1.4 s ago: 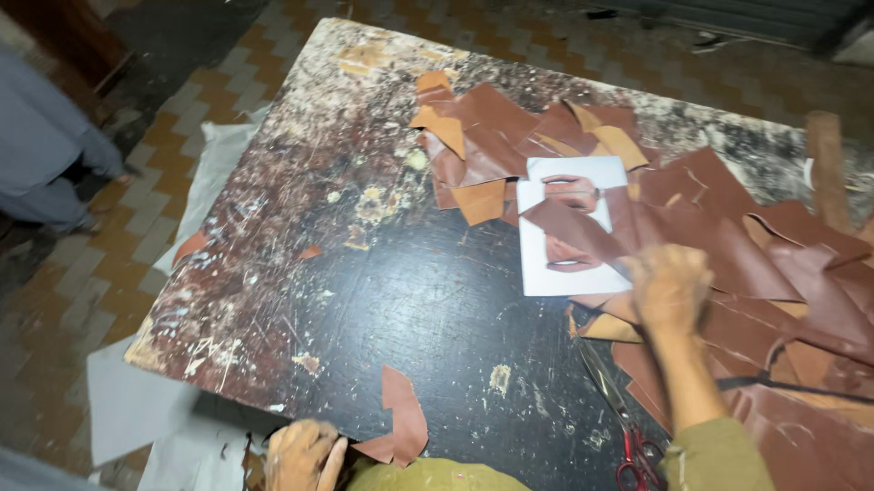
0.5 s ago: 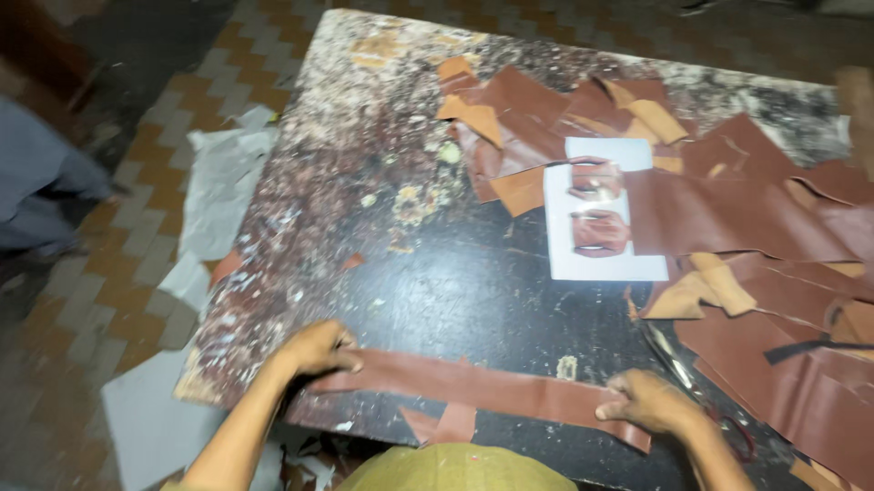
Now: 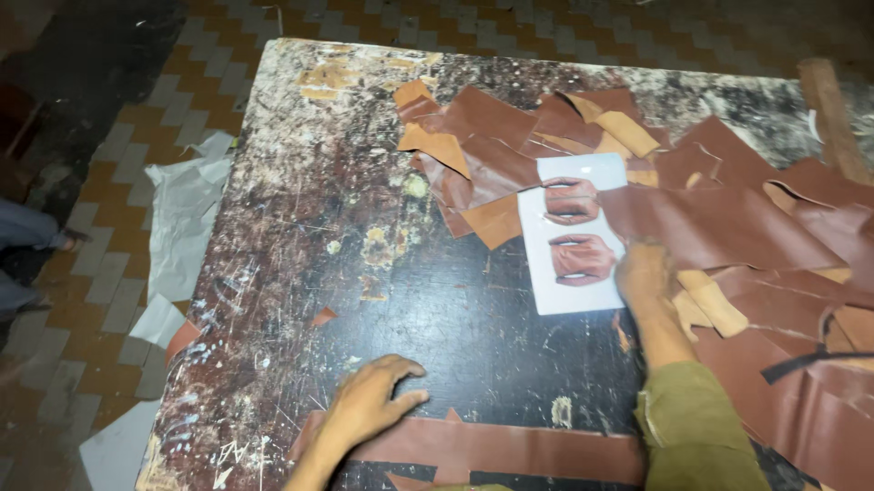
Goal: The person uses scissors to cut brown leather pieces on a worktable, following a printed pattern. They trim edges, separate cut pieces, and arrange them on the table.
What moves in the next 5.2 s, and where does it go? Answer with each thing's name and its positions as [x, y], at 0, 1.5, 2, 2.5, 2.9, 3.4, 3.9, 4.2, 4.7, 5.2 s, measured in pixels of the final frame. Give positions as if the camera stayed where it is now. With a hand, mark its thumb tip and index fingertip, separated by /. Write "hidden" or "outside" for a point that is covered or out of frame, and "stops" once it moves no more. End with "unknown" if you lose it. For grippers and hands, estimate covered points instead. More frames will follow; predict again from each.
small angular brown leather piece: hidden hidden [631, 226] [631, 226] [537, 249] [415, 280] [318, 304] [227, 349] [271, 296] [299, 294]
left hand: [422, 393]/[417, 369] [331, 441]/[324, 433] [304, 391]/[284, 367] [367, 322]/[354, 321] [366, 324]/[355, 318] [401, 324]/[364, 274] [312, 315]/[286, 292] [247, 304]/[262, 284] [278, 276]/[248, 269] [305, 305]/[299, 293]
right hand: [623, 258]/[632, 256] [500, 438]/[503, 400] [537, 352]/[550, 348] [587, 319]/[605, 317] [543, 181]/[543, 176] [438, 261]/[446, 230] [417, 318]/[416, 293] stops

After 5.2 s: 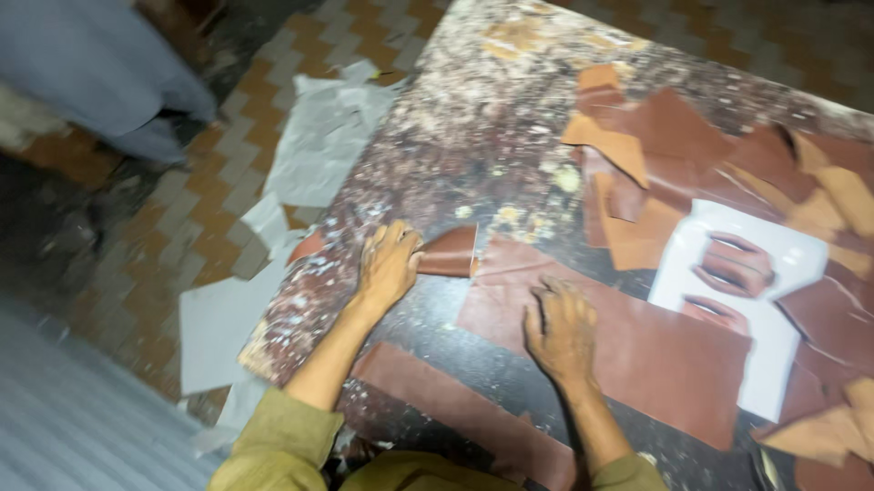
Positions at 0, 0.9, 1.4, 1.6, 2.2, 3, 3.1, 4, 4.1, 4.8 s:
long narrow brown leather strip: [475, 416] [475, 416] [475, 416] [475, 416] [475, 416] [475, 416] [475, 416] [556, 398] [555, 396] [531, 400]
small angular brown leather piece: [444, 252] [436, 266] [431, 266] [405, 257] [405, 257] hidden hidden hidden hidden hidden
small angular tan leather piece: [639, 239] [639, 239] [664, 235] [604, 215] [456, 302] [441, 262] stops
left hand: [420, 256]/[418, 243] [438, 232]/[440, 225] [444, 242]/[434, 219] [451, 242]/[438, 219] [443, 290]/[436, 254] [455, 296]/[458, 256] [436, 304]/[432, 271] [390, 305]/[381, 288] [380, 309]/[376, 294] [384, 327]/[371, 310]
right hand: [530, 308]/[537, 289] [626, 262]/[634, 250] [669, 233]/[680, 249] [589, 227]/[610, 234] [487, 266]/[472, 258] [573, 389]/[567, 372] [604, 417]/[600, 401] [694, 432]/[709, 452] [692, 436]/[709, 451] [676, 474]/[709, 479]

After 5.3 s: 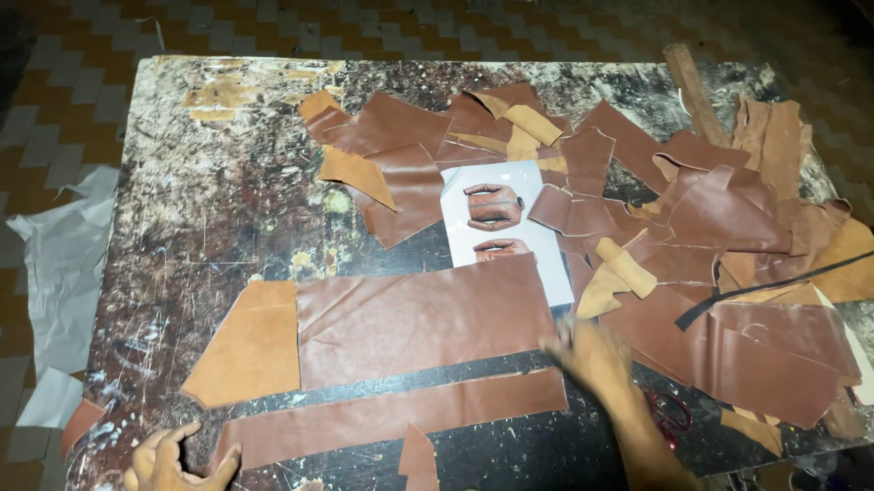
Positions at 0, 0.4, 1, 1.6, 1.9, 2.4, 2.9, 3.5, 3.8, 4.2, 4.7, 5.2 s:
short curved brown leather band: [574, 213] [549, 194] [403, 383] [286, 256] [231, 222] stops
large brown leather panel with tan back: [406, 180] [406, 180] [406, 180] [406, 180] [406, 180] [322, 162] [429, 293] [379, 323] [375, 331] stops
printed jacket picture sheet: [500, 229] [500, 229] [500, 229] [500, 229] [500, 229] [500, 229] [500, 229] [500, 229] [500, 229] [500, 229] [496, 234] [391, 269]
left hand: [239, 444]/[194, 422] [223, 418]/[196, 414] [364, 359]/[403, 346] [277, 247]/[273, 236] [185, 274]/[170, 269] [327, 316]/[287, 255] [306, 333]/[308, 315] [311, 384]/[307, 360] [315, 388]/[309, 363] [317, 392]/[296, 352] [319, 395]/[294, 352] [339, 283]/[302, 245]
right hand: [543, 347]/[566, 338] [505, 238]/[521, 213] [412, 382]/[397, 342] [432, 316]/[428, 311] [441, 181]/[451, 170] [372, 257]/[370, 246] [571, 267]/[557, 251] [529, 338]/[528, 324] [529, 339]/[531, 328] [509, 260]/[517, 254] [517, 249]/[553, 222] [458, 247]/[471, 236]

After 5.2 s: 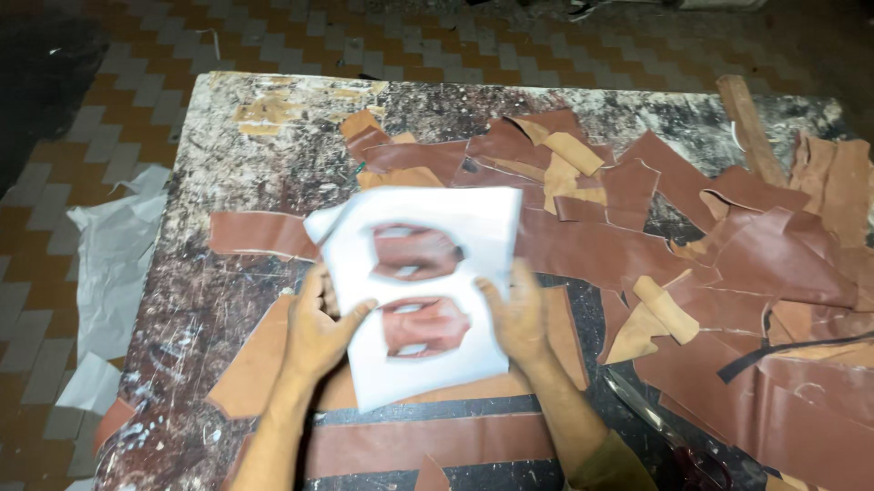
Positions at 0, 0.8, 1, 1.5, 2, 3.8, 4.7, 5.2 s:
printed jacket picture sheet: [421, 293] [256, 155] stops
long brown leather panel with notched tip: [594, 252] [588, 257] [482, 336] [444, 352] [454, 344] stops
long brown leather panel with curved cutout: [765, 402] [765, 402] [765, 402] [784, 419] [720, 401] [536, 482] stops
curvy tan leather piece: [650, 318] [650, 318] [650, 318] [650, 318] [650, 318] [650, 318] [631, 310] [643, 309]
left hand: [368, 303]/[335, 263] [379, 308]/[401, 308] [357, 365]/[412, 350] [360, 418]/[353, 393] [381, 440]/[350, 427] [290, 427]/[276, 415] [414, 430]/[414, 448] [409, 420]/[412, 410]
right hand: [490, 275]/[503, 264] [525, 277]/[523, 273] [483, 395]/[482, 383] [742, 382]/[776, 377] [793, 418]/[802, 400] [698, 371]/[703, 365] [601, 305]/[604, 291] [661, 284]/[654, 277]

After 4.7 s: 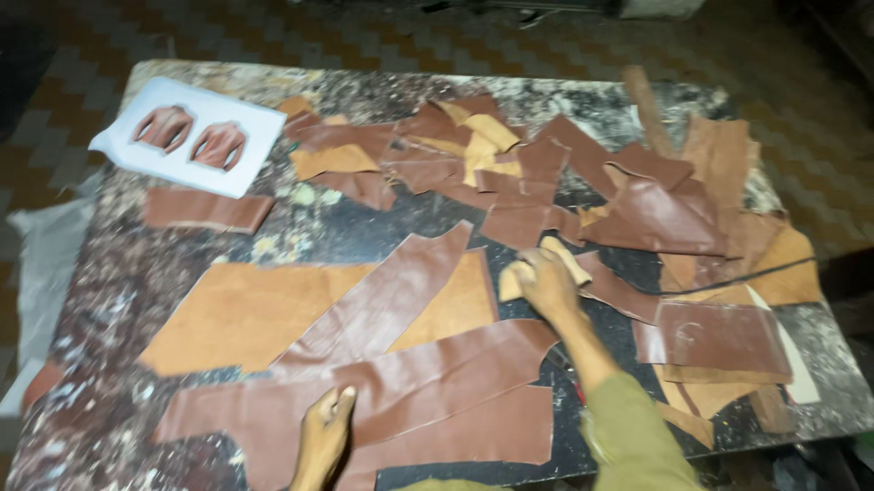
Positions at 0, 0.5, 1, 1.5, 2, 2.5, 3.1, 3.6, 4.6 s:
long brown leather panel with notched tip: [376, 300] [376, 300] [376, 300] [376, 300] [376, 300] [376, 300] [376, 300] [376, 300] [395, 300]
long brown leather panel with notched tip: [430, 382] [437, 378] [436, 377] [434, 371] [424, 373] [436, 371] [434, 372] [392, 317] [390, 301]
curvy tan leather piece: [542, 270] [560, 270] [588, 269] [590, 269] [565, 310] stops
large crumpled brown leather piece: [658, 215] [658, 215] [658, 215] [658, 215] [645, 209] [609, 225] [588, 236] stops
left hand: [352, 391]/[354, 408] [350, 385]/[354, 377] [352, 381]/[354, 369] [345, 383]/[345, 371] [337, 379]/[331, 373] [341, 383]/[334, 401] [355, 391]/[354, 387] [295, 372]/[311, 350] [316, 365]/[297, 341]
right hand: [519, 268]/[522, 256] [573, 249]/[567, 244] [609, 257]/[615, 229] [612, 249]/[619, 221] [670, 240]/[689, 224] [609, 275]/[605, 263] [490, 346]/[488, 312] [498, 258]/[490, 258] [442, 285]/[448, 265]

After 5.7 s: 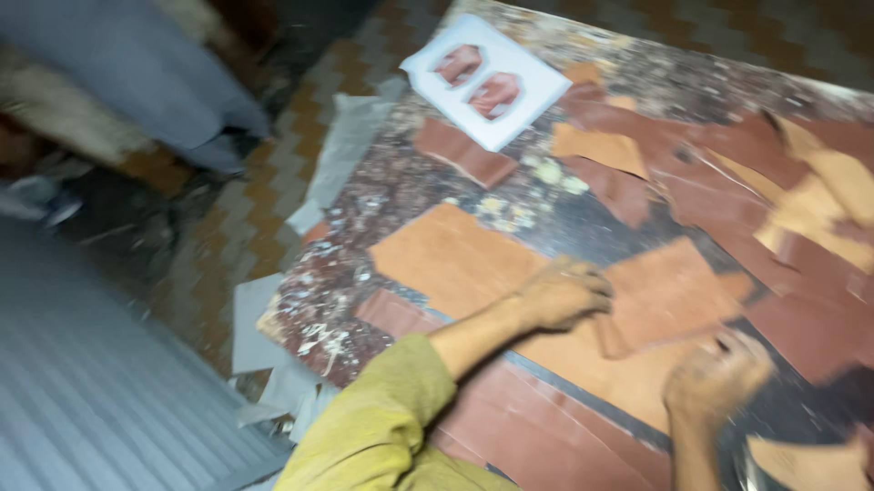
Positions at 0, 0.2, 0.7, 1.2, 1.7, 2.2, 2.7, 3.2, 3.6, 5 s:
long brown leather panel with notched tip: [666, 297] [643, 279] [400, 105] [399, 167] stops
long brown leather panel with notched tip: [666, 293] [641, 275] [400, 103] [400, 165] stops
short rectangular brown leather piece: [813, 327] [813, 327] [813, 327] [813, 327] [813, 327] [813, 327] [812, 320] [541, 365] [532, 363] [531, 353]
short rectangular brown leather piece: outside outside outside outside outside outside outside outside outside [533, 349]
left hand: [589, 316]/[608, 311] [619, 261]/[631, 246] [383, 109]/[387, 99] [450, 201]/[430, 183] [400, 336]/[387, 316] [410, 352]/[393, 323] [492, 382]/[511, 376] [477, 377]/[483, 373] [441, 372]/[434, 363] [479, 350]/[460, 327]
right hand: [712, 344]/[721, 341] [719, 355]/[716, 346] [717, 356]/[717, 350] [713, 345]/[725, 336] outside [769, 470]/[800, 457] [714, 372]/[726, 356] outside outside [617, 345]/[640, 347]

